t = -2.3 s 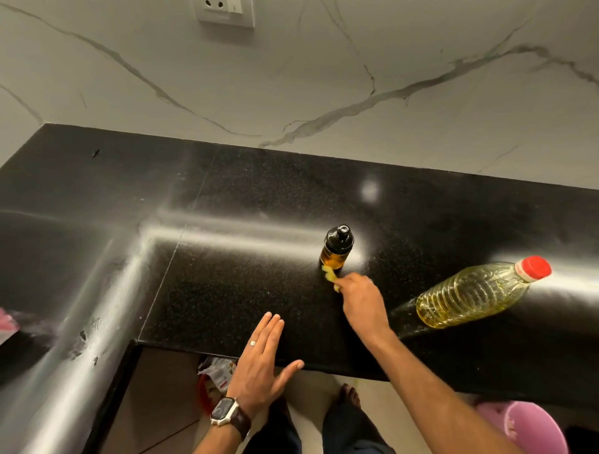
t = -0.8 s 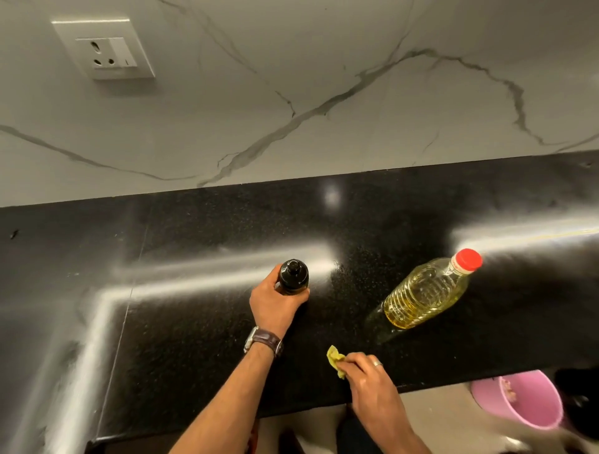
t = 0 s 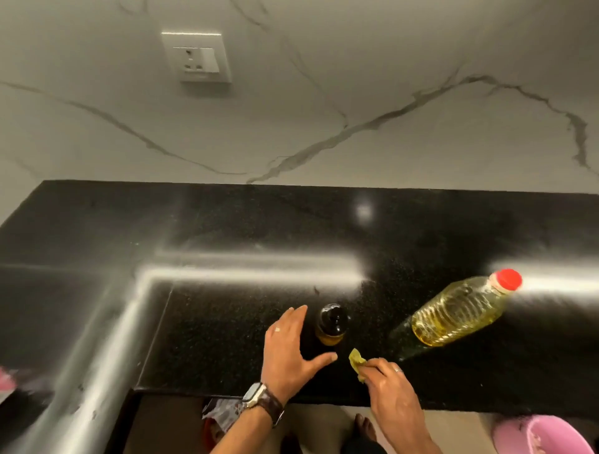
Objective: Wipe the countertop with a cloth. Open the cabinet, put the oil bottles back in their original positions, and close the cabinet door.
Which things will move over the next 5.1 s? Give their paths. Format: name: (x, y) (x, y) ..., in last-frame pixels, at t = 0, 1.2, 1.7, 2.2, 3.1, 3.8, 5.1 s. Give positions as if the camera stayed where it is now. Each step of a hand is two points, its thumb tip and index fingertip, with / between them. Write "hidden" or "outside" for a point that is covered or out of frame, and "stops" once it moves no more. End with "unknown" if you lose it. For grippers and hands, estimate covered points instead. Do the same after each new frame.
small yellow cloth: (358, 363) outside outside outside hidden hidden hidden
left hand: (336, 354)/(307, 306) (263, 400)/(248, 360) (298, 388)/(274, 351) (311, 394)/(286, 356) (408, 21)/outside outside unknown
right hand: (367, 402)/(358, 379) (112, 428)/(97, 415) (391, 422)/(392, 392) (401, 449)/(415, 389) outside outside unknown

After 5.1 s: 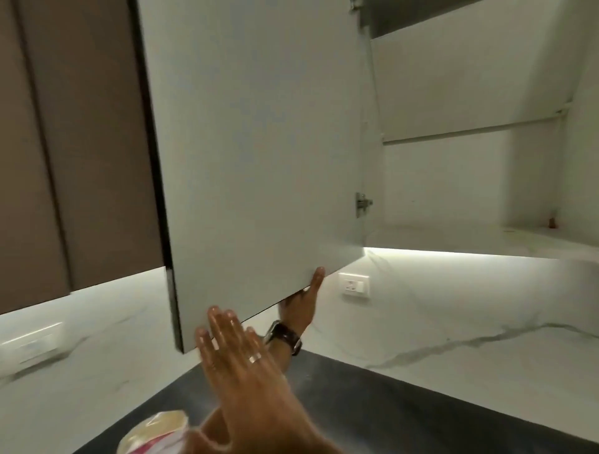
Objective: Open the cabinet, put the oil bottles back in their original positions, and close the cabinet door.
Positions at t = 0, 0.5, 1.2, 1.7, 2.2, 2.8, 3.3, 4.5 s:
small oil bottle with black cap: outside outside outside outside (446, 427) (463, 217) (452, 207) (453, 208)
large oil bottle with red cap: outside outside outside outside (558, 420) (550, 178) (531, 178) (579, 155)

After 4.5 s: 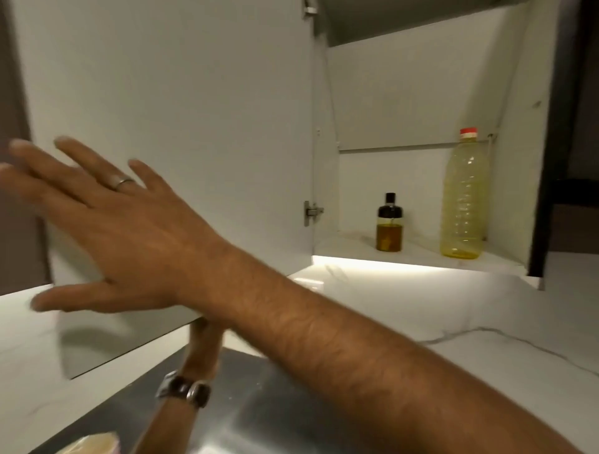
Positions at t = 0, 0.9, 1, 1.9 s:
brown cabinet door with paper signs: hidden (370, 148) (416, 134) (425, 151)
right hand: (65, 293)/(56, 202) (417, 318)/(449, 220) (484, 304)/(536, 217) (497, 299)/(537, 261)

